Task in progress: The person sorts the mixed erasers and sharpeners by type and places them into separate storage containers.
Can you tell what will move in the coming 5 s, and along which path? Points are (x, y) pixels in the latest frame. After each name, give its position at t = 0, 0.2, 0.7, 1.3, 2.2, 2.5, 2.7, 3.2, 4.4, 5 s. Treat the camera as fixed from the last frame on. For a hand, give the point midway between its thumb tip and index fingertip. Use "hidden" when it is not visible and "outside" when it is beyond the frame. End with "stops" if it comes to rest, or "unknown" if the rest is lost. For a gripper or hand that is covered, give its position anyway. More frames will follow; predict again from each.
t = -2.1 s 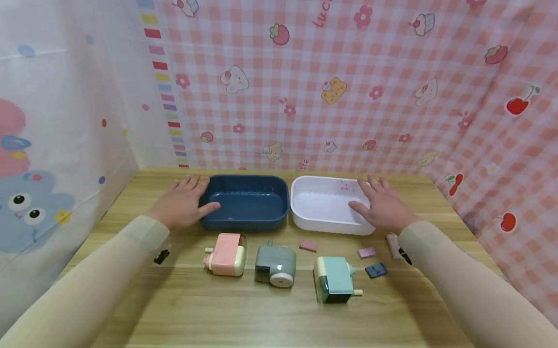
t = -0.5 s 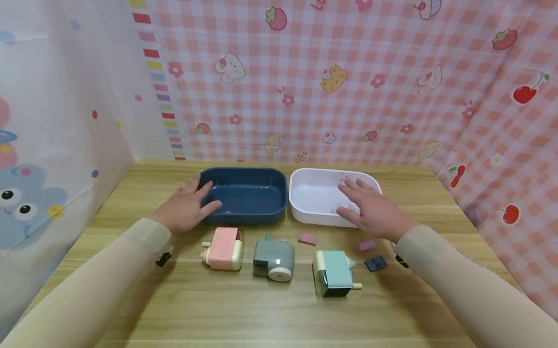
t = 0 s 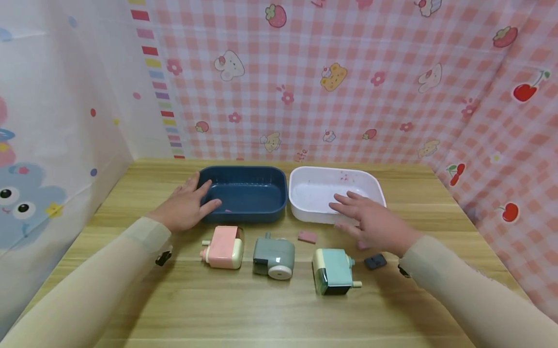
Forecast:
mint and cream pencil sharpener: (334, 271) (334, 271) (334, 271) (331, 269) (330, 259) (329, 252) (326, 242) (305, 216) (245, 189) (243, 193)
right hand: (328, 214) (326, 226) (323, 262) (324, 271) (320, 261) (318, 256) (317, 247) (297, 222) (241, 194) (238, 198)

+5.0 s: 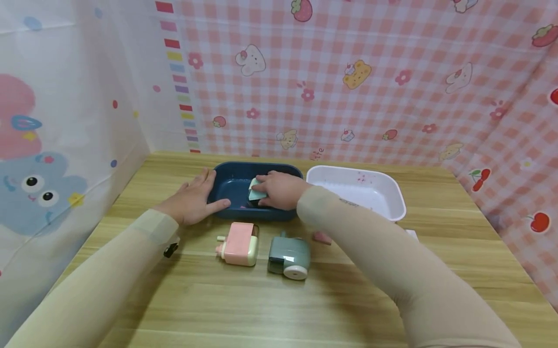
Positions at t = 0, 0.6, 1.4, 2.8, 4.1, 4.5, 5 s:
mint and cream pencil sharpener: (259, 190) (263, 192) (235, 192) (230, 190) stops
right hand: (254, 195) (262, 196) (239, 193) (264, 193) (260, 223) (247, 236) (238, 251)

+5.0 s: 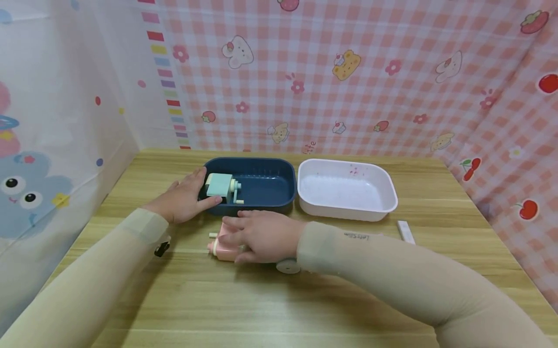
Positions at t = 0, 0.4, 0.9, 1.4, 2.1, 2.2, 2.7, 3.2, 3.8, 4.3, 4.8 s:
pink and cream pencil sharpener: (228, 242) (226, 241) (222, 246) (221, 245) (221, 235) (221, 235) (226, 211) (246, 184) (251, 184) (248, 187) (248, 192)
right hand: (229, 247) (228, 251) (222, 250) (221, 249) (224, 246) (224, 245) (228, 224) (244, 197) (251, 196) (247, 193) (244, 195)

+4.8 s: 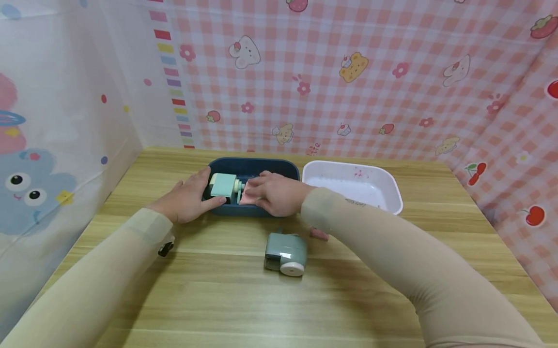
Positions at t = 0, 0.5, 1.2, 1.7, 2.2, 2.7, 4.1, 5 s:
right hand: (249, 196) (253, 196) (252, 196) (249, 199) (250, 196) (265, 196) (287, 258) (284, 256)

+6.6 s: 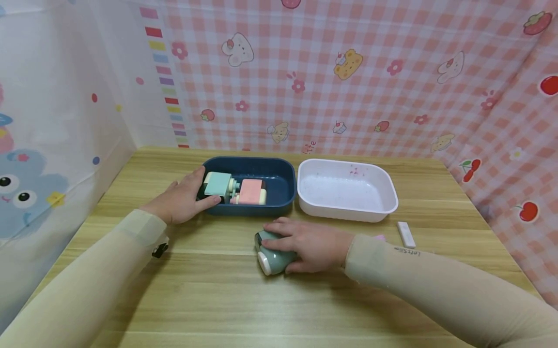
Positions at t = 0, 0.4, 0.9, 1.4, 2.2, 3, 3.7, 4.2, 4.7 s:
gray-green pencil sharpener: (276, 251) (276, 251) (278, 243) (280, 197) (278, 186) (274, 189) (277, 189) stops
right hand: (272, 255) (271, 255) (272, 246) (274, 205) (271, 188) (270, 191) (274, 190) stops

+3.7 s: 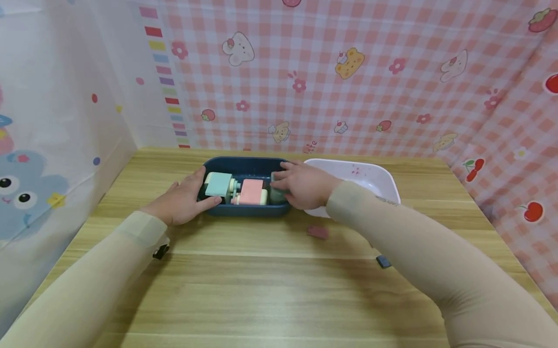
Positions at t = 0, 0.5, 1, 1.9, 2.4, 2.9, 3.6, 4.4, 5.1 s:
right hand: (275, 190) (273, 191) (275, 188) (302, 179) (321, 179) (332, 182) (335, 188) (331, 197) (318, 221)

